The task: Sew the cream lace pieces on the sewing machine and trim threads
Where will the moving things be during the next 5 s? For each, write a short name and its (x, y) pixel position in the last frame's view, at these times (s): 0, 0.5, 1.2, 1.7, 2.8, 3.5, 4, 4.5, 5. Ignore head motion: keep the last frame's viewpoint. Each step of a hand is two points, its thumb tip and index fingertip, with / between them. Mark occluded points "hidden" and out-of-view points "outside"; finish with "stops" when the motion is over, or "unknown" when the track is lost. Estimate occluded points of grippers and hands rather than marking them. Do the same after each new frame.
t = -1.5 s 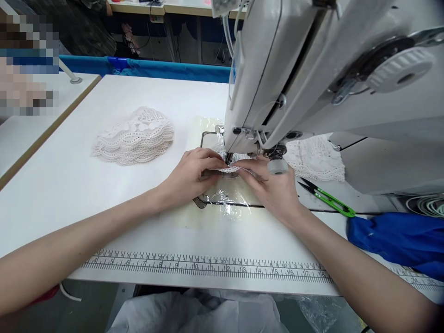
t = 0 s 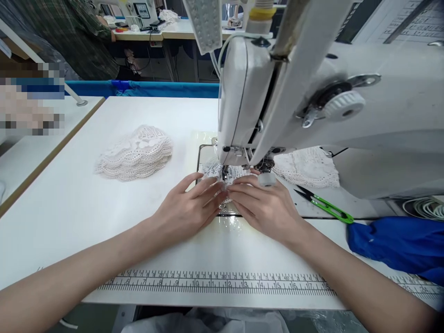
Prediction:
cream lace piece: (226, 182) (225, 178) (223, 171) (221, 168) (218, 162) (229, 200) (230, 201) (230, 196) (225, 192)
left hand: (220, 204)/(229, 193) (221, 203)/(228, 191) (220, 199)/(226, 188) (220, 199)/(225, 184) (214, 188)/(214, 169) (223, 205)/(226, 186) (226, 209)/(228, 186) (226, 207)/(228, 184) (220, 212)/(221, 201)
right hand: (237, 196)/(230, 198) (236, 193)/(229, 193) (233, 194)/(230, 185) (233, 191)/(231, 183) unknown

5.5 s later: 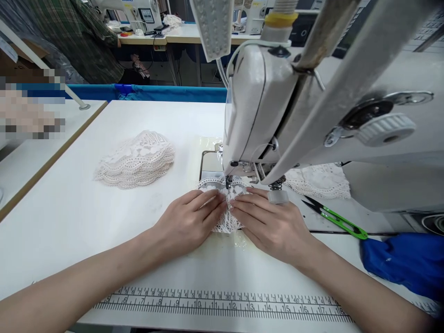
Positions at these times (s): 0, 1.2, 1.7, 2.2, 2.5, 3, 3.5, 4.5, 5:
cream lace piece: (228, 202) (226, 194) (225, 187) (224, 184) (224, 183) (221, 175) (217, 168) (213, 247) (219, 254)
left hand: (218, 216)/(231, 204) (213, 202)/(228, 193) (221, 210)/(229, 201) (222, 209)/(227, 197) (222, 213)/(226, 200) (223, 212)/(228, 196) (225, 207)/(227, 187) (217, 207)/(206, 197) (214, 204)/(212, 208)
right hand: (244, 213)/(232, 213) (242, 207)/(231, 203) (242, 207)/(231, 205) (242, 206)/(233, 202) (236, 209)/(232, 205) (235, 204)/(233, 198) (234, 203)/(233, 192) (242, 236)/(238, 254) (236, 214)/(230, 202)

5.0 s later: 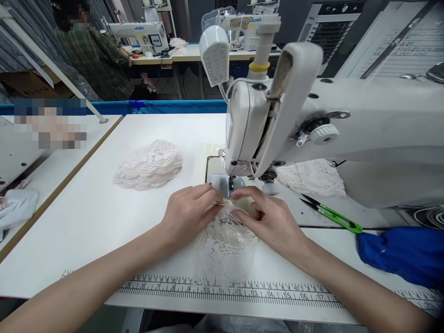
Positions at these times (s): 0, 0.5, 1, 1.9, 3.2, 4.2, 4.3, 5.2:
cream lace piece: (225, 243) (228, 241) (232, 240) (253, 241) (245, 219) (247, 211) (246, 208) (242, 188)
left hand: (219, 200)/(217, 204) (220, 205)/(218, 213) (221, 207)/(224, 207) (231, 214)/(237, 208) (230, 213)/(237, 199) (234, 214)/(236, 199) (233, 214)/(235, 200) (228, 190)/(231, 196)
right hand: (238, 209)/(233, 198) (241, 212)/(232, 212) (243, 216)/(239, 219) (239, 200)/(237, 202) (244, 196)/(240, 181) (248, 194)/(241, 178) (247, 196)/(242, 185) (247, 197)/(239, 194)

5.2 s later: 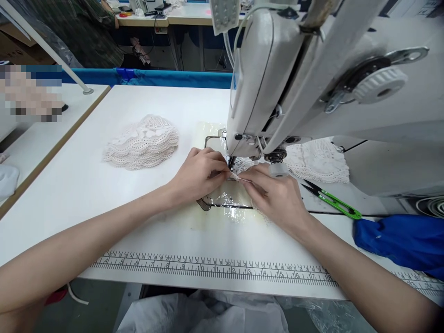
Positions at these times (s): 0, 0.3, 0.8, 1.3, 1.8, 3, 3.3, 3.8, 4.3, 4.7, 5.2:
cream lace piece: (242, 170) (242, 171) (241, 169) (244, 165) (243, 165) (245, 186) (233, 185) (220, 172) (217, 164) (217, 160) (218, 163)
left hand: (227, 172)/(230, 178) (228, 195)/(232, 186) (230, 194)/(234, 182) (227, 190)/(229, 179) (226, 187)/(230, 179) (233, 194)/(236, 182) (226, 187)/(217, 185) (219, 178)/(226, 166) (227, 195)/(232, 177) (228, 194)/(232, 178) (222, 187)/(227, 187)
right hand: (248, 180)/(239, 177) (243, 190)/(236, 190) (244, 187)/(235, 189) (236, 190)/(233, 178) (238, 188)/(233, 178) (255, 174)/(242, 164) (262, 176)/(253, 180) (252, 190)/(232, 185) (251, 189)/(233, 184) (251, 189)/(233, 184) (245, 180)/(232, 178)

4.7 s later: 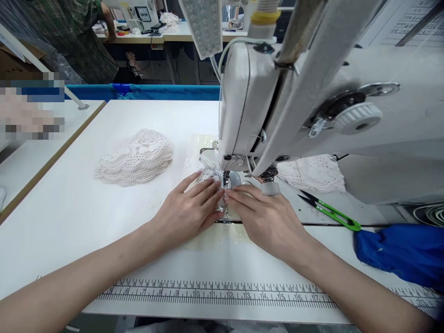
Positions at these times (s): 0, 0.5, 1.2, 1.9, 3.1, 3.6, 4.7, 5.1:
cream lace piece: (210, 174) (211, 178) (219, 185) (211, 182) (209, 172) (209, 171) (205, 163) (198, 204)
left hand: (222, 210)/(226, 192) (215, 204)/(221, 202) (223, 186)/(222, 187) (216, 209)/(224, 202) (217, 203)/(227, 193) (217, 206)/(227, 195) (212, 192)/(215, 177) (181, 197)/(182, 206)
right hand: (245, 204)/(227, 199) (239, 195)/(227, 193) (233, 189)/(231, 190) (231, 208)/(226, 202) (232, 201)/(229, 194) (244, 197)/(229, 192) (251, 191)/(237, 184) (207, 221)/(197, 194)

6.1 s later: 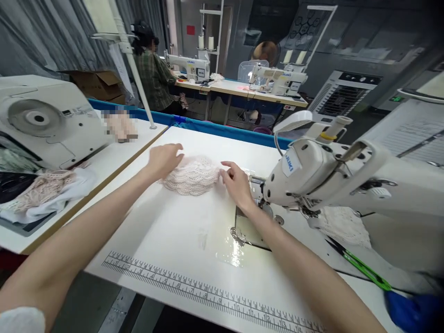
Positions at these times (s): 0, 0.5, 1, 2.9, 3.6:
cream lace piece: hidden (335, 218) (326, 216) (251, 258) (258, 256)
left hand: (183, 155)/(183, 153) (260, 236)/(243, 236) (270, 248)/(263, 248) (254, 235)/(255, 235) (260, 234)/(263, 236)
right hand: (222, 173)/(220, 167) (333, 232)/(323, 227) (339, 221)/(334, 227) unknown

